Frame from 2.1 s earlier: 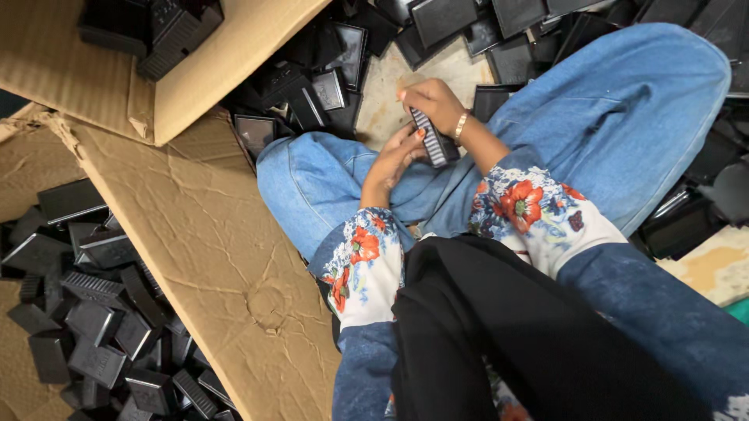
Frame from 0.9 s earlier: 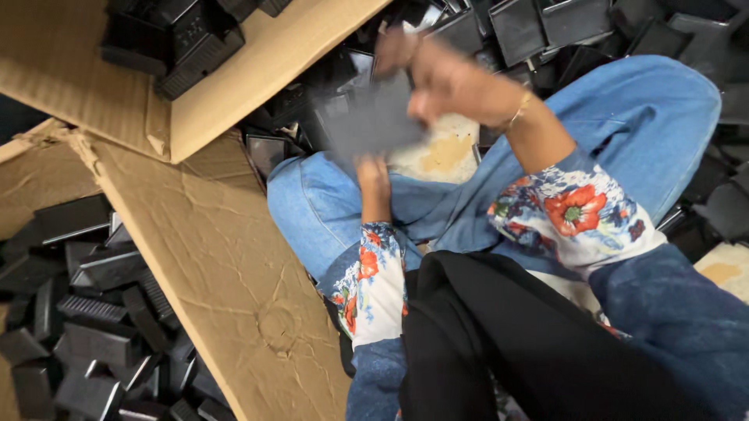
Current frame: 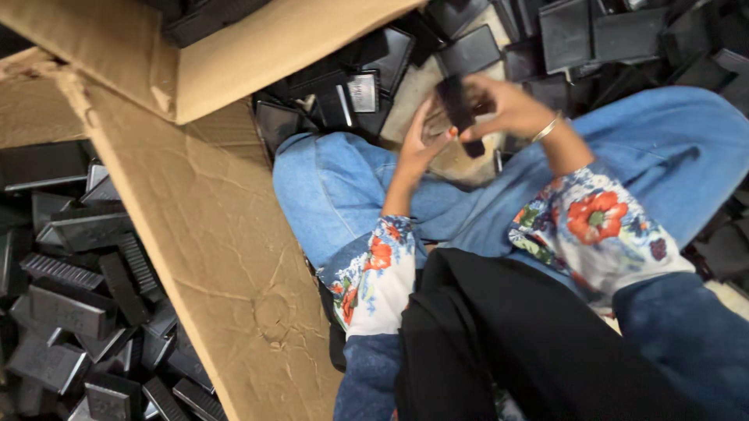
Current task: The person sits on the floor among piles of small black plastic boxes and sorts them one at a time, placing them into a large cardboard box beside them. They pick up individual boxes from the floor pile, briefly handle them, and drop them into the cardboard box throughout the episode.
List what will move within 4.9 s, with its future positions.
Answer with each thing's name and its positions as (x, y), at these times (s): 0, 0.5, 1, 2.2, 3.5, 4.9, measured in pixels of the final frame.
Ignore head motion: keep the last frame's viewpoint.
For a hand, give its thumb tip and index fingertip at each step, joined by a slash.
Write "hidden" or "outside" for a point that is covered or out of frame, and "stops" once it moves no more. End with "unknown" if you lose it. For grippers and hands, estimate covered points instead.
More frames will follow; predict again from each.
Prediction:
black plastic box: (460, 115) (415, 126) (400, 128) (419, 129) (440, 150) (450, 164)
left hand: (448, 132)/(431, 97) (414, 119)/(405, 96) (378, 114)/(403, 109) (405, 120)/(417, 111) (448, 170)/(439, 138) (423, 112)/(436, 112)
right hand: (469, 132)/(460, 81) (443, 130)/(449, 79) (402, 145)/(409, 113) (423, 128)/(427, 99) (442, 77)/(428, 103) (395, 39)/(408, 14)

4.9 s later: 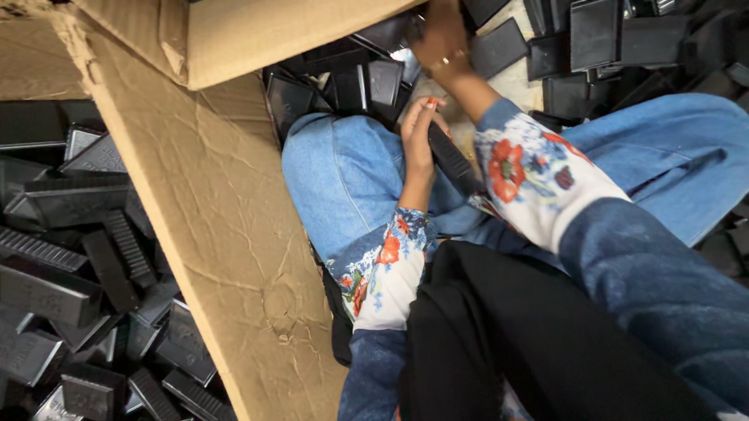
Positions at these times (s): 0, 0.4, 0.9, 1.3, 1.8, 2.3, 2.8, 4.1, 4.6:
black plastic box: (452, 158) (445, 154) (409, 174) (378, 163) (390, 175) (391, 171) (409, 175) (437, 185) (437, 185)
black plastic box: hidden (493, 42) (420, 112) (369, 104) (408, 117) (404, 120) (435, 112) (459, 126) (452, 129)
black ribbed box half: hidden hidden hidden hidden (479, 66) (404, 121) hidden hidden hidden
left hand: (429, 102)/(442, 103) (424, 98)/(435, 98) (385, 99)/(419, 97) (339, 101)/(358, 74) (370, 114)/(392, 100) (365, 103)/(390, 101) (407, 118)/(408, 99) (445, 154)/(436, 98) (439, 150)/(441, 105)
right hand: (404, 22)/outside (489, 74)/(506, 26) (442, 133)/(440, 143) (425, 131)/(423, 126) (502, 38)/(514, 32) (403, 172)/(406, 99) (415, 110)/(427, 69) (457, 66)/(435, 79) (451, 65)/(439, 68)

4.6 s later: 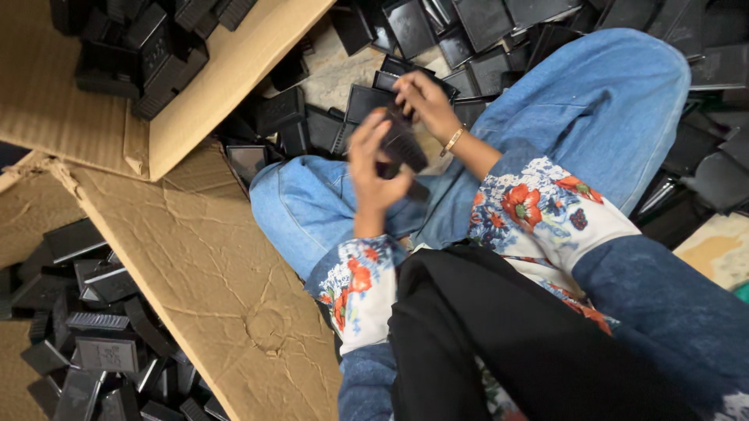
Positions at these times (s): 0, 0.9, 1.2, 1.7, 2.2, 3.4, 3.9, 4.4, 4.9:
black plastic box: (401, 143) (188, 56) stops
black plastic box: hidden (381, 136) (336, 154) (351, 145) (376, 152) (405, 155) (420, 155) (424, 154) (365, 185)
black ribbed box half: hidden (371, 100) (378, 104) (396, 85) (389, 117) hidden hidden hidden hidden
left hand: (406, 163)/(386, 126) (402, 151)/(363, 120) (316, 159)/(332, 133) (328, 152)/(350, 127) (346, 147)/(364, 130) (394, 148)/(398, 130) (409, 147)/(415, 134) (431, 175)/(421, 144) (327, 167)/(344, 170)
right hand: (404, 83)/(398, 88) (395, 125)/(392, 77) (394, 114)/(396, 76) (419, 86)/(403, 67) (391, 128)/(406, 96) (387, 134)/(384, 128) (393, 112)/(402, 134) (397, 98)/(404, 122) (403, 116)/(401, 96)

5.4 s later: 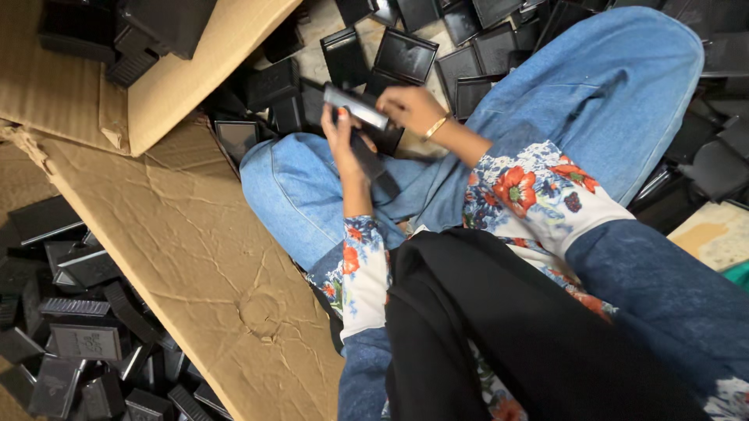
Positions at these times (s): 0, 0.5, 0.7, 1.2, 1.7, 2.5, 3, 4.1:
black plastic box: (374, 167) (367, 168) (372, 167) (372, 164) (376, 161) (384, 173) (386, 172) (392, 176)
black plastic box: (356, 109) (350, 117) (352, 114) (350, 113) (359, 114) (377, 126) (385, 123) (397, 123)
black ribbed box half: hidden (380, 94) (384, 96) (392, 80) (392, 68) (390, 111) (390, 119) hidden
left hand: (340, 115)/(337, 100) (334, 122)/(345, 103) (334, 119)/(343, 102) (335, 116)/(344, 102) (346, 112)/(346, 102) (368, 126)/(365, 106) (368, 124)/(369, 105) (402, 154)/(380, 102)
right hand: (382, 107)/(381, 106) (380, 122)/(387, 110) (385, 130)/(392, 118) (396, 103)/(391, 71) (410, 56)/(407, 40) (374, 96)/(371, 59) (372, 104)/(364, 92) (389, 64)/(378, 91)

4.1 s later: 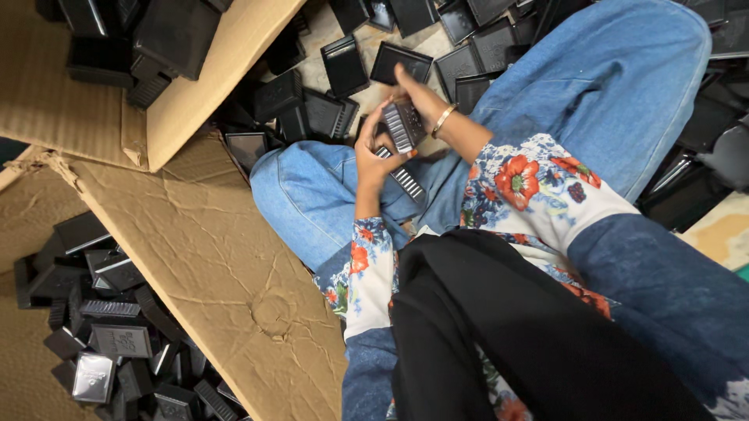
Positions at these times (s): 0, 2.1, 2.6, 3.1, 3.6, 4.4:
black plastic box: hidden hidden hidden hidden (422, 88) (402, 128)
left hand: (412, 154)/(387, 104) (386, 105)/(395, 89) (418, 98)/(425, 84) (416, 99)/(417, 83) (410, 105)/(411, 88) (383, 112)/(393, 97)
right hand: (396, 66)/(387, 93) outside unknown

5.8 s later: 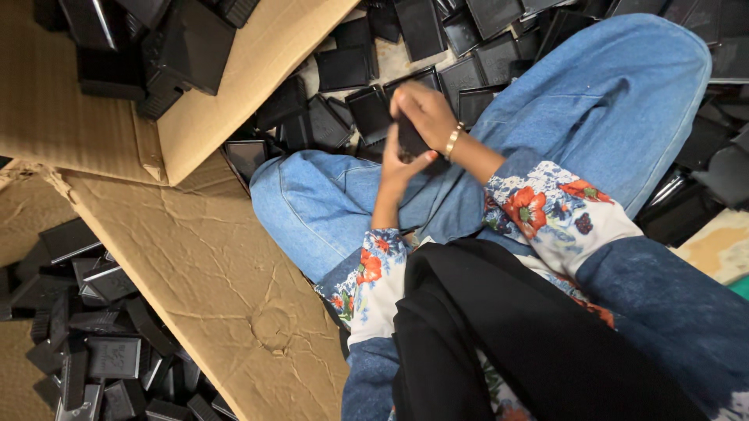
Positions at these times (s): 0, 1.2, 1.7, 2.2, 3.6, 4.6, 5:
black plastic box: (419, 143) (391, 185) (408, 178) (398, 166) (401, 177) (413, 183) (413, 183)
black plastic box: hidden hidden hidden (409, 50) (374, 115) (421, 117) (391, 109)
left hand: (431, 156)/(408, 123) (364, 154)/(374, 160) (387, 141)/(395, 127) (373, 122)/(382, 106) (371, 127)/(386, 113) (423, 160)/(399, 105) (393, 131)/(375, 117)
right hand: (399, 99)/(401, 113) (452, 15)/outside unknown

